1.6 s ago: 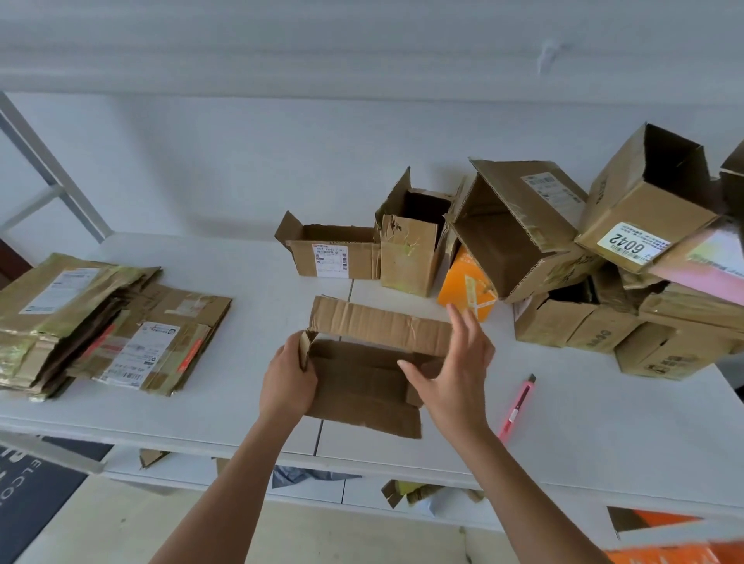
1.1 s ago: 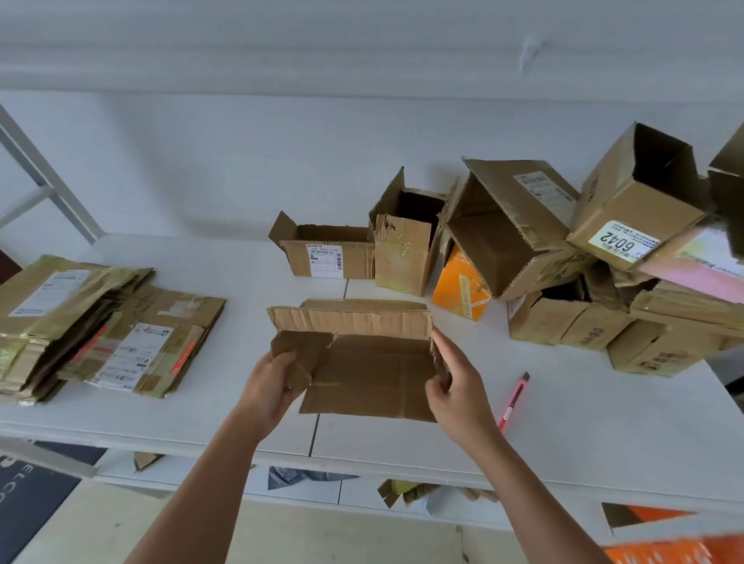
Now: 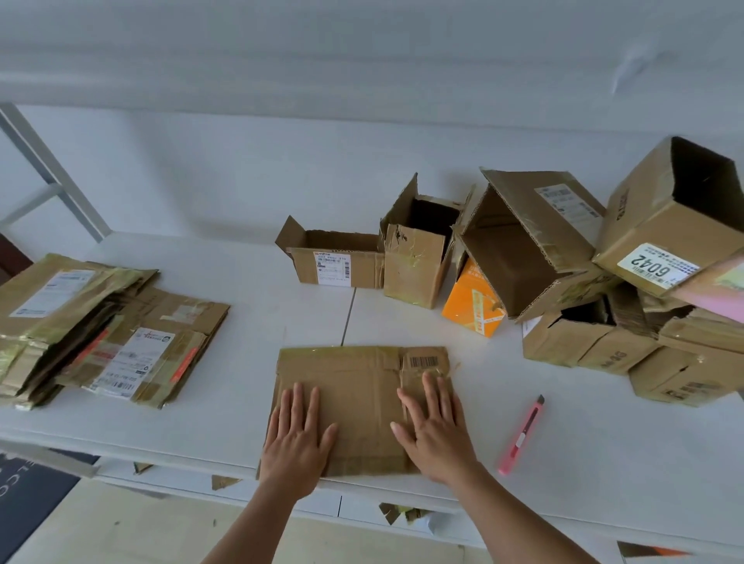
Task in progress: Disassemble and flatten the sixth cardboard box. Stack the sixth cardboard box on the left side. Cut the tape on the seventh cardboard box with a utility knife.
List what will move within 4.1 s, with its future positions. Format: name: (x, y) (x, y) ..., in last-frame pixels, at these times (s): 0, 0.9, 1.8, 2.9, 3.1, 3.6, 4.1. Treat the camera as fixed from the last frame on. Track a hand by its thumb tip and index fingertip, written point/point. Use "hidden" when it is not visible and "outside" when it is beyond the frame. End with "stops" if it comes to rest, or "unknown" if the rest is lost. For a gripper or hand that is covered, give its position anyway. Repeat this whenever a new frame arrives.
brown cardboard box with printed barcode: (358, 409) (360, 408) (316, 385) (284, 371) stops
small taped cardboard box with white shipping label: (335, 257) (335, 257) (335, 257) (338, 352) (372, 382) (384, 394) (390, 402)
pink utility knife: (521, 435) (521, 435) (521, 435) (521, 435) (521, 435) (520, 454) (431, 357)
left hand: (329, 423)/(307, 384) (337, 424)/(308, 383) (330, 372)/(312, 338) (306, 350)/(309, 349) (352, 379)/(340, 368) (362, 396)/(344, 384) (373, 408)/(350, 399)
right hand: (396, 419)/(401, 382) (402, 415)/(444, 372) (365, 294)/(374, 251) (394, 373)/(392, 382) (420, 405)/(421, 424) (540, 445)/(526, 430) (413, 338)/(413, 347)

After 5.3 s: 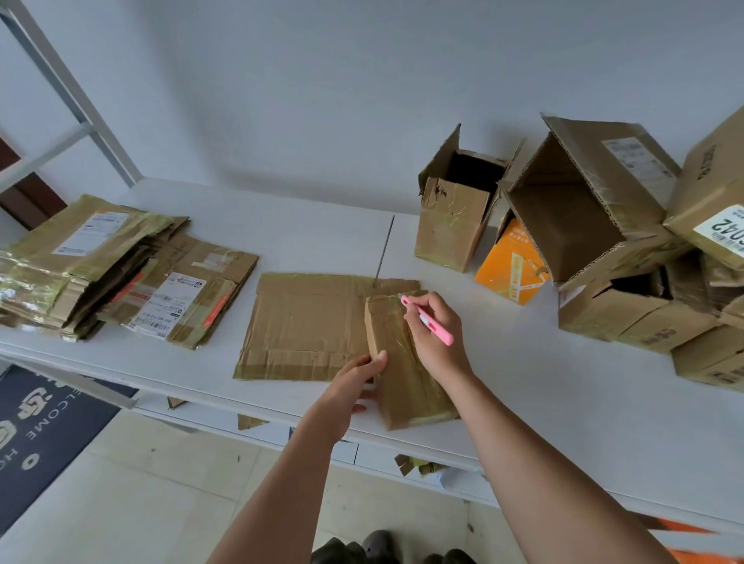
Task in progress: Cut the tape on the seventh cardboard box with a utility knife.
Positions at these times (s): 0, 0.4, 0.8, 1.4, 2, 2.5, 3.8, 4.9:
small taped cardboard box with white shipping label: (407, 361) (410, 362) (413, 357) (420, 354) (425, 341) (464, 356) stops
pink utility knife: (428, 321) (432, 338) (462, 395) (545, 469) (558, 392) (591, 402) (599, 421) (611, 458)
left hand: (386, 351)/(380, 358) (385, 351)/(377, 356) (385, 350)/(379, 357) (388, 340)/(375, 349) (433, 375)/(382, 357) (418, 333)/(410, 293) (461, 391)/(438, 323) (461, 389)/(435, 323)
right hand: (413, 308)/(412, 308) (415, 326)/(417, 328) (433, 378)/(437, 384) (500, 424)/(495, 422) (520, 354)/(514, 357) (550, 365)/(544, 361) (550, 376)/(548, 387) (545, 410)/(552, 423)

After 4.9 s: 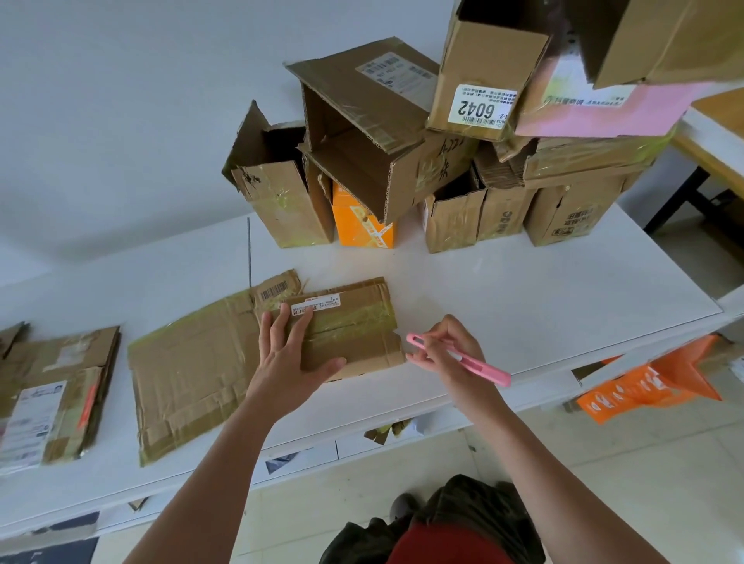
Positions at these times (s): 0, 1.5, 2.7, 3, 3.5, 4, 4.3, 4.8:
small taped cardboard box with white shipping label: (339, 330) (340, 330) (357, 328) (368, 323) (410, 322) stops
pink utility knife: (459, 359) (456, 367) (444, 310) (462, 352) (520, 319) (516, 322) (520, 319) (530, 352)
left hand: (344, 358)/(307, 307) (342, 360)/(307, 308) (349, 343)/(337, 361) (364, 342)/(306, 255) (400, 325)/(354, 291) (401, 322)/(378, 276) stops
right hand: (423, 338)/(430, 347) (422, 343)/(428, 351) (417, 287)/(421, 297) (443, 319)/(448, 335) (501, 292)/(501, 299) (489, 296)/(494, 301) (494, 294)/(496, 301) (499, 321)/(506, 331)

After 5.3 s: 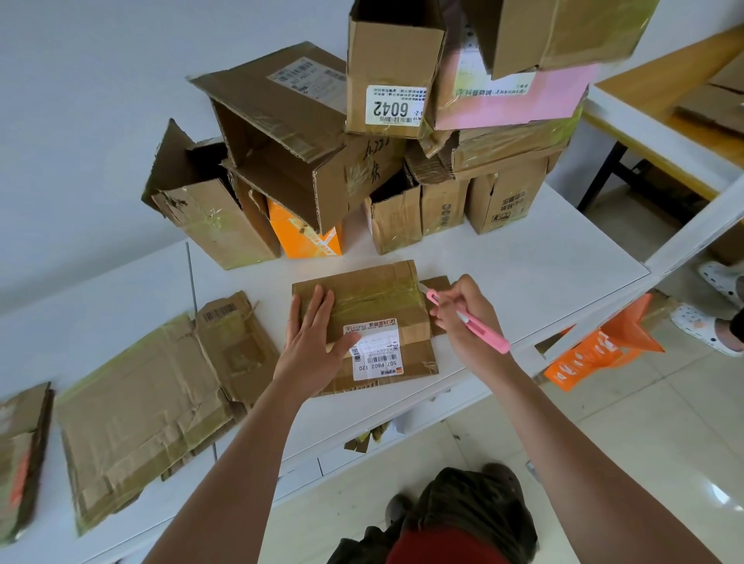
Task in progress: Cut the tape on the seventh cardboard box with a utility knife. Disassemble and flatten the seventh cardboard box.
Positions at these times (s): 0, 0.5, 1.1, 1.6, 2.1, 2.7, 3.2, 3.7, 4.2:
small taped cardboard box with white shipping label: (365, 326) (367, 329) (375, 343) (373, 359) (363, 367) (359, 369) (358, 366) (344, 363) (340, 371)
pink utility knife: (467, 320) (481, 348) (473, 301) stops
left hand: (356, 330)/(325, 288) (353, 331)/(328, 288) (344, 353)/(338, 300) (339, 347)/(326, 332) (352, 363)/(306, 323) (346, 367)/(299, 328) (332, 365)/(299, 319) (310, 370)/(276, 326) (336, 351)/(281, 320)
right hand: (438, 297)/(445, 305) (447, 327)/(456, 332) (484, 289)/(454, 266) (402, 319)/(390, 308) (359, 333)/(369, 311) (350, 349)/(369, 311) (358, 337)/(372, 315) (383, 321)/(373, 322) (356, 345)/(364, 325)

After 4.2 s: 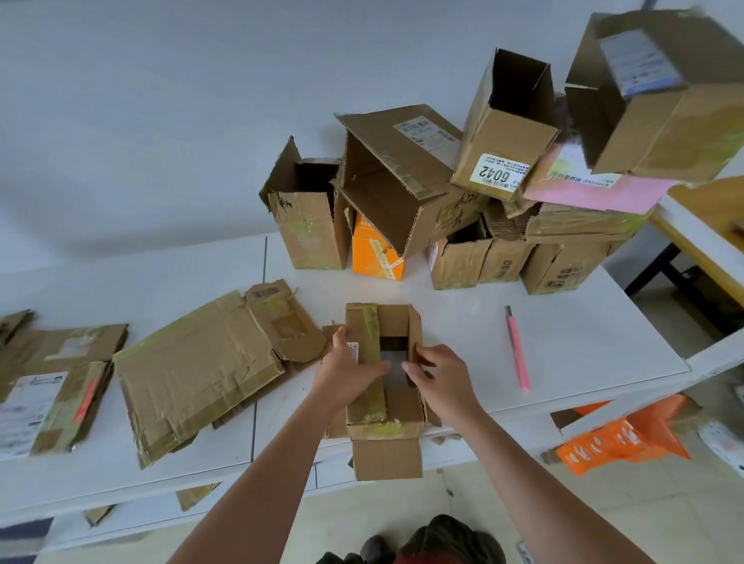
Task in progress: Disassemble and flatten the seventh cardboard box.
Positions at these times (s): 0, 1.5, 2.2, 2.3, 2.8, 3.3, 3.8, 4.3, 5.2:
brown cardboard box with printed barcode: (212, 366) (212, 366) (212, 366) (212, 366) (212, 366) (212, 366) (212, 366) (212, 366) (196, 364)
small taped cardboard box with white shipping label: (384, 381) (381, 344) (364, 359) (361, 359) (368, 360) (372, 372) (361, 380) (369, 361) (254, 373)
left hand: (386, 363)/(341, 323) (366, 327)/(374, 263) (369, 339)/(336, 273) (363, 352)/(307, 283) (316, 372)/(347, 333) (351, 434)/(390, 392) (312, 407)/(290, 376) (306, 353)/(308, 347) (214, 431)/(199, 446)
right hand: (404, 362)/(413, 347) (416, 339)/(449, 303) (430, 329)/(433, 308) (428, 327)/(433, 305) (427, 337)/(429, 310) (485, 364)/(474, 339) (409, 370)/(414, 335) (430, 353)/(433, 330) (263, 338)/(290, 327)

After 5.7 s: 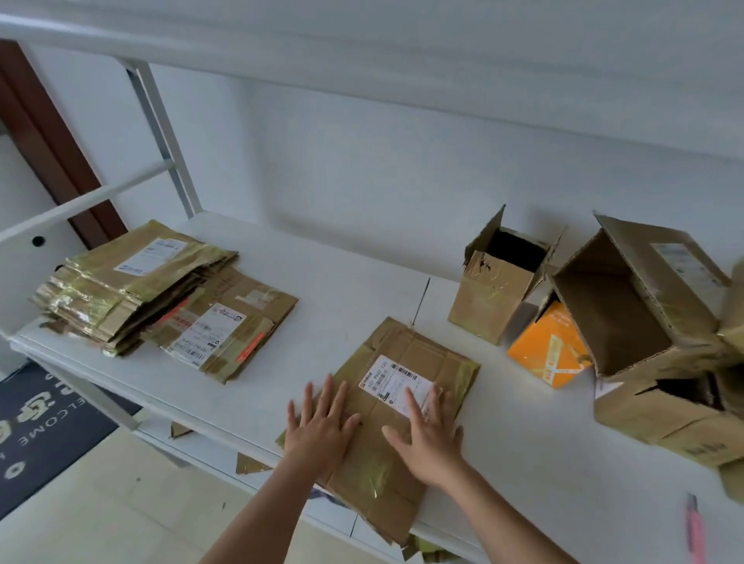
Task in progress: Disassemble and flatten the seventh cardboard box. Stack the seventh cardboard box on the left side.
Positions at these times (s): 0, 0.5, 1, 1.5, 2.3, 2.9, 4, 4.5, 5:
brown cardboard box with printed barcode: (353, 400) (364, 422) (376, 448) (299, 402) hidden hidden hidden hidden hidden
small taped cardboard box with white shipping label: (386, 421) (379, 423) (386, 435) (309, 384) (115, 284) (133, 272) (154, 249) stops
left hand: (359, 410)/(344, 375) (359, 418)/(312, 391) (337, 442)/(323, 430) (262, 383)/(247, 368) (58, 290)/(72, 272) (118, 284)/(132, 257) (310, 294)/(321, 259) (414, 316)/(418, 277) (360, 339)/(356, 300)
right hand: (384, 427)/(407, 386) (396, 443)/(437, 409) (430, 440)/(470, 400) (346, 399)/(393, 357) (128, 300)/(176, 283) (140, 271)/(161, 245) (362, 325)/(397, 301) (493, 301)/(516, 261) (469, 300)/(459, 300)

